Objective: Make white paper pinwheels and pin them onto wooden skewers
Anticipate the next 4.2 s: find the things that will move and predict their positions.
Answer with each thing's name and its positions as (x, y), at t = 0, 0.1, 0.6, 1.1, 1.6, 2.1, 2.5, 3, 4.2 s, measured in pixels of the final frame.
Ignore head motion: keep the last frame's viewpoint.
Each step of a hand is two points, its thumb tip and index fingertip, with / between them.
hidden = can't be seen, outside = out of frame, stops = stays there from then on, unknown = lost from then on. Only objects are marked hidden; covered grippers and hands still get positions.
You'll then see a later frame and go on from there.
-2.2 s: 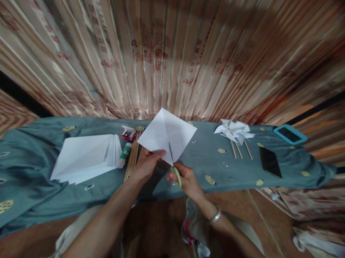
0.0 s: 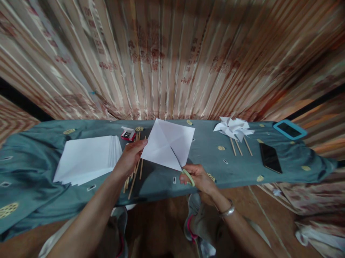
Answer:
creased white paper square: (169, 143) (168, 145) (159, 139) (151, 126) (154, 126) (156, 127) (156, 127) (156, 127) (153, 128)
green-handled scissors: (182, 168) (182, 170) (183, 171) (168, 174) (168, 167) stops
left hand: (149, 141)/(151, 145) (150, 142)/(150, 146) (150, 142)/(148, 140) (152, 140)/(146, 137) (156, 140)/(152, 138) stops
right hand: (177, 180)/(182, 180) (177, 182)/(183, 181) (181, 181)/(176, 176) (166, 188)/(160, 177) (164, 177)/(159, 169) (166, 175)/(160, 170) (167, 176)/(160, 170) (166, 176)/(160, 170) (163, 179)/(160, 172)

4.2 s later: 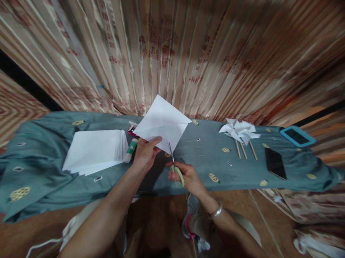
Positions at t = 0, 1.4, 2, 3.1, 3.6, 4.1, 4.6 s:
creased white paper square: (162, 124) (168, 131) (171, 132) (174, 136) (168, 145) (167, 145) (157, 134)
green-handled scissors: (174, 166) (176, 163) (177, 162) (183, 161) (183, 168) stops
left hand: (164, 137)/(160, 134) (168, 142)/(163, 137) (171, 145)/(166, 142) (164, 138)/(159, 132) (161, 141)/(159, 141) (160, 140)/(157, 140) (153, 134)/(148, 133)
right hand: (169, 175)/(166, 168) (168, 170)/(168, 167) (169, 169)/(170, 170) (176, 167)/(177, 170) (178, 176)/(175, 177) (176, 178)/(176, 178) (180, 176)/(172, 174)

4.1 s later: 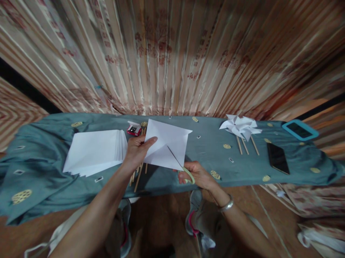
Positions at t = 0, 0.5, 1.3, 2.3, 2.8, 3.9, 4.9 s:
creased white paper square: (166, 143) (156, 133) (155, 128) (156, 127) (154, 126) (158, 128) (163, 132)
green-handled scissors: (182, 167) (181, 167) (168, 168) (169, 167) (168, 166) (170, 163) (171, 164)
left hand: (159, 138)/(157, 138) (151, 133)/(147, 132) (155, 135)/(151, 133) (157, 136)/(153, 134) (154, 135)/(151, 132) (158, 137)/(154, 133) (161, 140)/(157, 135)
right hand: (177, 176)/(176, 177) (180, 174)/(173, 173) (164, 175)/(158, 171) (164, 175)/(160, 169) (162, 175)/(160, 169) (163, 172)/(162, 167) (164, 170)/(162, 167)

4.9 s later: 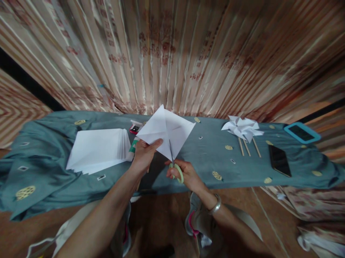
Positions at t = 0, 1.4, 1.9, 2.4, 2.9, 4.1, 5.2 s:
creased white paper square: (166, 131) (168, 132) (167, 131) (169, 132) (169, 132) (149, 123) (155, 124)
left hand: (165, 139)/(160, 134) (167, 141)/(162, 137) (167, 141)/(162, 136) (167, 142)/(162, 137) (159, 135)/(159, 133) (151, 135)/(147, 137) (157, 139)/(151, 143)
right hand: (168, 169)/(164, 166) (168, 167)/(169, 157) (167, 166)/(167, 155) (168, 165)/(169, 157) (171, 167)/(170, 157) (176, 176)/(165, 170) (167, 174)/(162, 168)

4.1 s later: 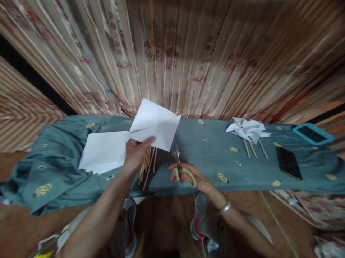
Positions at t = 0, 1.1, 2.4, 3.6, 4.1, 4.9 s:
creased white paper square: (155, 125) (161, 127) (159, 127) (161, 129) (164, 131) (166, 132)
left hand: (157, 137)/(153, 139) (163, 141)/(157, 145) (161, 141)/(155, 144) (162, 143)/(158, 141) (164, 145)/(161, 143) (165, 146)/(161, 144)
right hand: (181, 176)/(170, 171) (173, 174)/(167, 169) (169, 177)/(167, 170) (169, 173)/(167, 168) stops

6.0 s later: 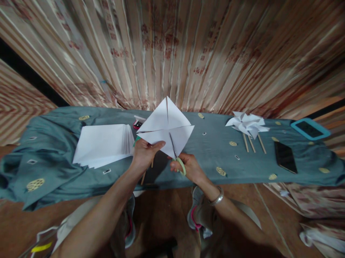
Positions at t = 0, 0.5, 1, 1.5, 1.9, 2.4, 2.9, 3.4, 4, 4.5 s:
creased white paper square: (167, 128) (168, 129) (168, 130) (200, 142) (202, 151) (189, 152) (184, 154) (174, 151) stops
green-handled scissors: (176, 156) (176, 157) (184, 159) (213, 151) stops
green and white glue stick: (136, 141) (136, 141) (136, 141) (136, 141) (136, 141) (136, 141) (136, 141) (137, 141) (151, 147) (173, 158)
left hand: (166, 142)/(162, 139) (166, 142)/(162, 139) (167, 139)/(162, 135) (181, 146)/(177, 133) (181, 156)/(176, 148) (173, 158)/(165, 140) (170, 161)/(165, 140) (140, 145)/(139, 132) (152, 147)/(152, 139) (178, 161)/(180, 159)
right hand: (167, 164)/(168, 164) (167, 164)/(170, 164) (179, 170)/(178, 165) (213, 157)/(220, 147) (217, 155)/(221, 147) (193, 159)/(191, 148) (183, 162)/(178, 153) (181, 156)/(176, 147) (172, 151)/(169, 145) (176, 153)/(173, 151)

